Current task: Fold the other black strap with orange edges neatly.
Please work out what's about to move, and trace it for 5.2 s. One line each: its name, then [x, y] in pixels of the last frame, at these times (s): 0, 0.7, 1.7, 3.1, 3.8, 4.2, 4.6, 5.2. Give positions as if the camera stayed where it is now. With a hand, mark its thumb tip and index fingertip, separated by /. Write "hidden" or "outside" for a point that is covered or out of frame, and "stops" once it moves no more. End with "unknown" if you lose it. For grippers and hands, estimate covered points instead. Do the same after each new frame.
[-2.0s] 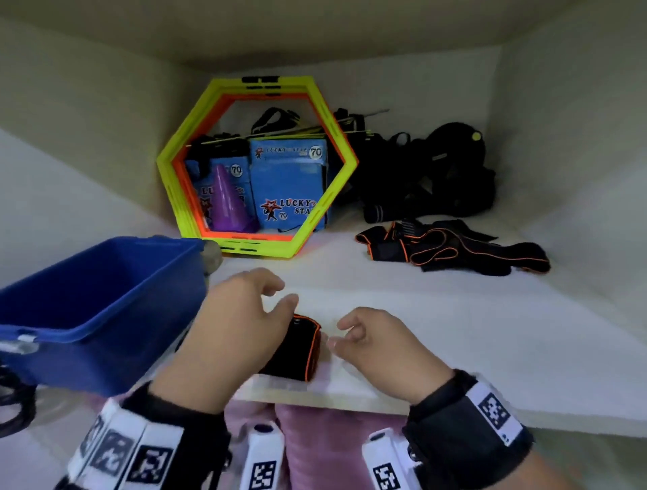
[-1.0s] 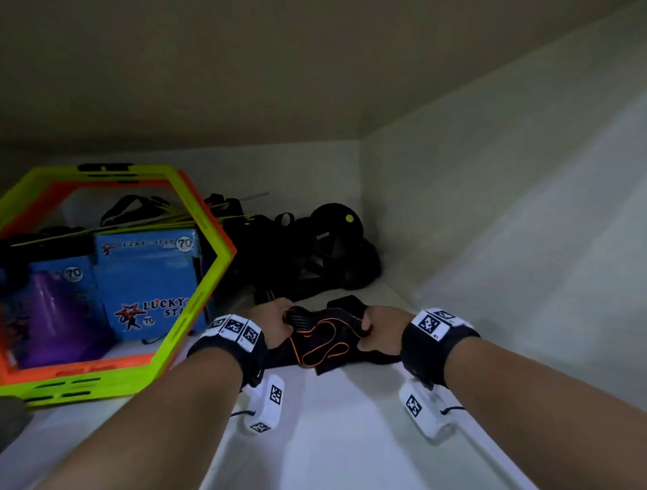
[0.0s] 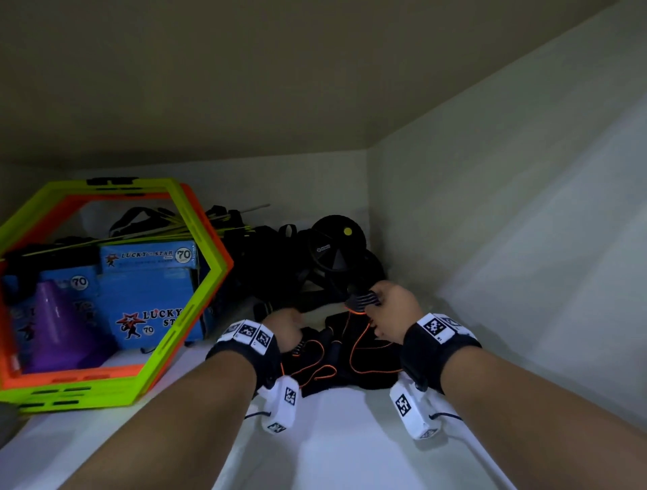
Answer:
black strap with orange edges: [349, 352] [345, 361] [228, 455] [284, 489] outside outside outside outside
left hand: [299, 333]/[303, 329] [299, 342]/[306, 343] [239, 356]/[240, 330] [275, 398]/[280, 313] [273, 375]/[273, 339] [288, 429]/[280, 395] outside outside
right hand: [372, 306]/[369, 308] [369, 319]/[374, 339] [270, 356]/[259, 359] [307, 365]/[321, 342] outside outside outside outside

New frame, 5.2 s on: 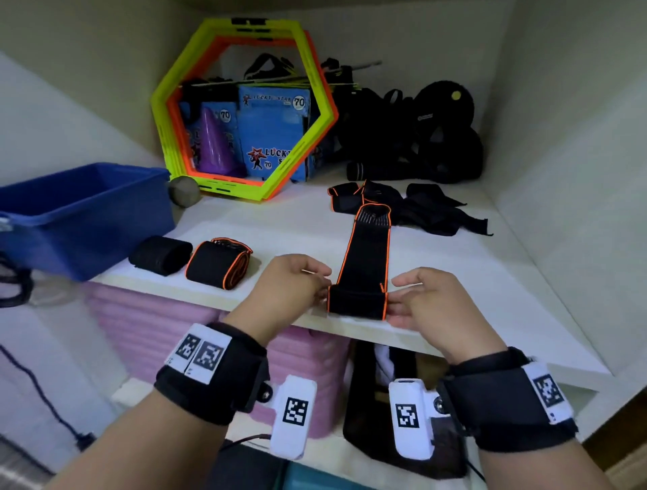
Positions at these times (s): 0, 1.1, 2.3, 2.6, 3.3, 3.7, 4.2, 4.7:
left hand: [320, 282]/[328, 280] [337, 294]/[334, 290] [342, 266]/[331, 287] [345, 269]/[328, 288] [326, 277]/[351, 262] [336, 288]/[349, 253] [336, 273]/[322, 296] [339, 263]/[311, 291]
right hand: [405, 300]/[394, 290] [373, 296]/[369, 301] [372, 263]/[386, 287] [373, 264]/[388, 286] [356, 280]/[374, 268] [370, 295]/[373, 272] [371, 285]/[395, 299] [376, 274]/[398, 302]

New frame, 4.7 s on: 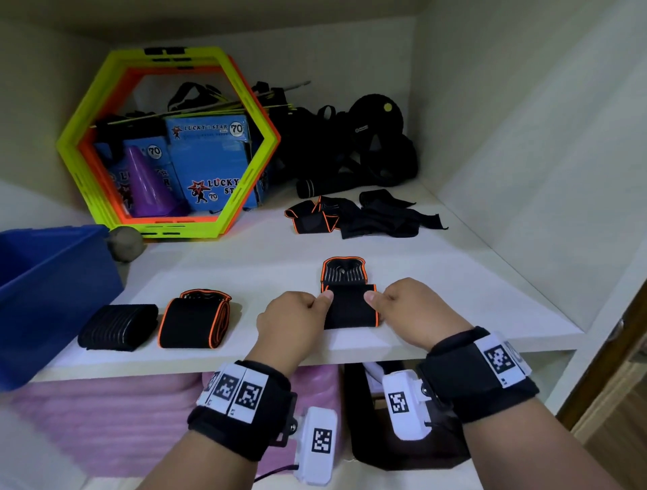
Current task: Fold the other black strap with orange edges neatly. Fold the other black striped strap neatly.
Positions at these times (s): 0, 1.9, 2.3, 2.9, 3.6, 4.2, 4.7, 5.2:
black strap with orange edges: [349, 298] hidden hidden hidden [273, 297] stops
black strap with white stripes: [386, 217] [380, 212] [383, 215] [406, 191] [427, 185] [440, 163] [426, 157] [407, 149]
black strap with white stripes: hidden hidden hidden [389, 228] [366, 203] [382, 175] [402, 234] [401, 244]
left hand: [328, 288]/[307, 325] [344, 226]/[345, 228] [358, 232]/[359, 218] [362, 245]/[356, 231] [359, 156]/[363, 157] [389, 92]/[389, 73] [379, 69]/[411, 53] [359, 66]/[386, 39]
right hand: [368, 291]/[398, 315] [402, 248]/[413, 242] [408, 230]/[410, 232] [435, 165]/[425, 171] [481, 109]/[471, 109] [418, 95]/[431, 65] [408, 74]/[433, 39] [404, 59]/[429, 39]

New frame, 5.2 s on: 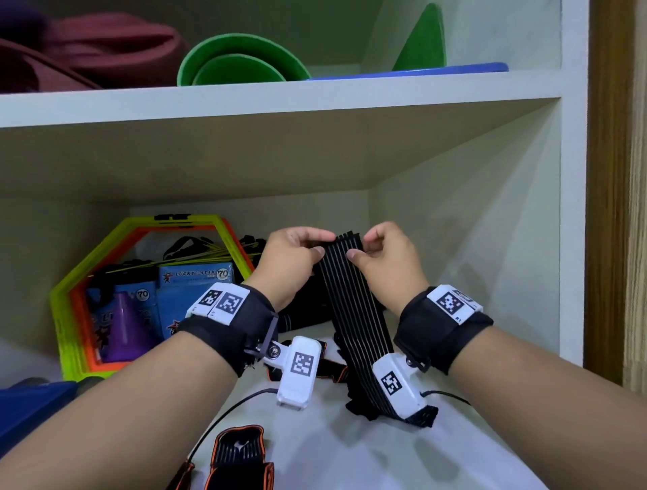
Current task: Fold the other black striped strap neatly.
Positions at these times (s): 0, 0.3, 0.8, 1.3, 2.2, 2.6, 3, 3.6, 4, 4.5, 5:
black strap with white stripes: [358, 315] [355, 316] [356, 320] [359, 312] [312, 305] [290, 296] [303, 316] [326, 325] [386, 416] [430, 428] [421, 426]
black strap with white stripes: [362, 400] [363, 411] [362, 423] [394, 455] [349, 464] [343, 394] [350, 382] hidden hidden hidden hidden
left hand: [318, 254]/[335, 241] [311, 261]/[336, 247] [322, 269]/[333, 243] [350, 281]/[363, 247] [285, 253]/[292, 219] [277, 253]/[279, 219] [292, 266]/[294, 232] [300, 273]/[301, 243] [344, 325]/[352, 307] [395, 354]/[398, 339] [384, 353]/[389, 352]
right hand: [349, 250]/[364, 240] [339, 244]/[360, 243] [352, 247]/[355, 238] [380, 223]/[378, 214] [352, 466]/[333, 444] [358, 408]/[344, 382] [344, 374]/[348, 365] [324, 379]/[322, 359] [402, 483]/[392, 450] [463, 482]/[462, 455] [451, 475]/[453, 466]

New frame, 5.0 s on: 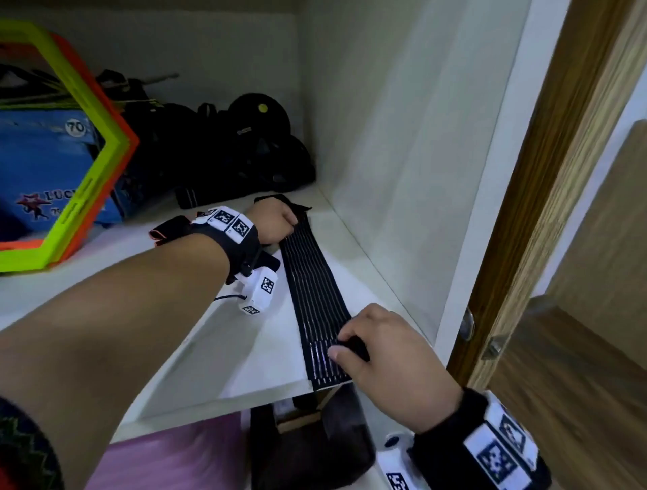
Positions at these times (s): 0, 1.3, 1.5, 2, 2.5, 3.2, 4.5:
black strap with white stripes: [315, 298] [315, 295] [317, 297] [314, 303] [314, 313] [310, 310] [309, 315]
left hand: [291, 226]/[298, 225] [298, 337]/[292, 371] [303, 335]/[294, 347] [325, 372]/[306, 331] [294, 333]/[261, 370] [310, 381]/[295, 339] [293, 341]/[285, 322]
right hand: [327, 348]/[334, 336] [343, 326]/[367, 355] [342, 326]/[375, 349] [340, 362]/[343, 325] [346, 334]/[356, 358] [336, 375]/[340, 332] [347, 319]/[362, 345]

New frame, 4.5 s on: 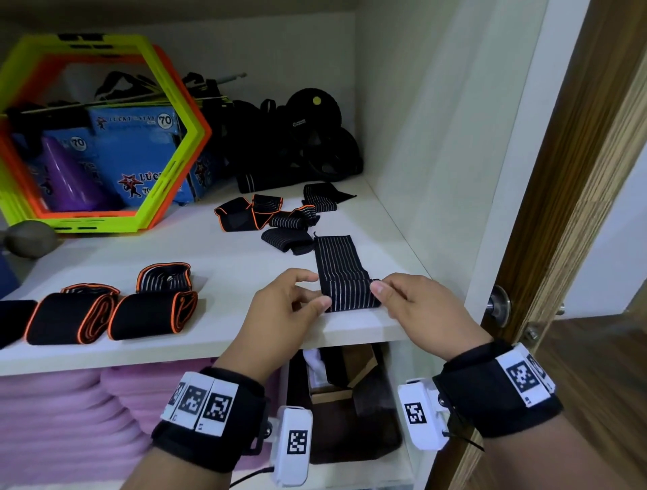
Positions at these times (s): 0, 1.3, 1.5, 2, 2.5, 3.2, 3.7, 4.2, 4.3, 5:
black strap with white stripes: [343, 276] [353, 299] [355, 297] [353, 292] [352, 291] [333, 305] [287, 305] [171, 252] [136, 237] [22, 269]
left hand: [327, 296]/[321, 280] [351, 347]/[341, 305] [347, 339]/[340, 301] [330, 290]/[318, 322] [339, 295]/[335, 280] [339, 332]/[322, 288] [287, 315]/[281, 280] [69, 281]/[70, 270] [9, 300]/[10, 287] outside/[4, 322]
right hand: [376, 281]/[388, 308] [370, 297]/[383, 299] [379, 291]/[378, 301] [374, 294]/[384, 317] [356, 287]/[388, 310] [343, 318]/[336, 285] [308, 305]/[317, 270] [185, 247]/[181, 229] [145, 227]/[145, 214] [24, 257]/[48, 254]

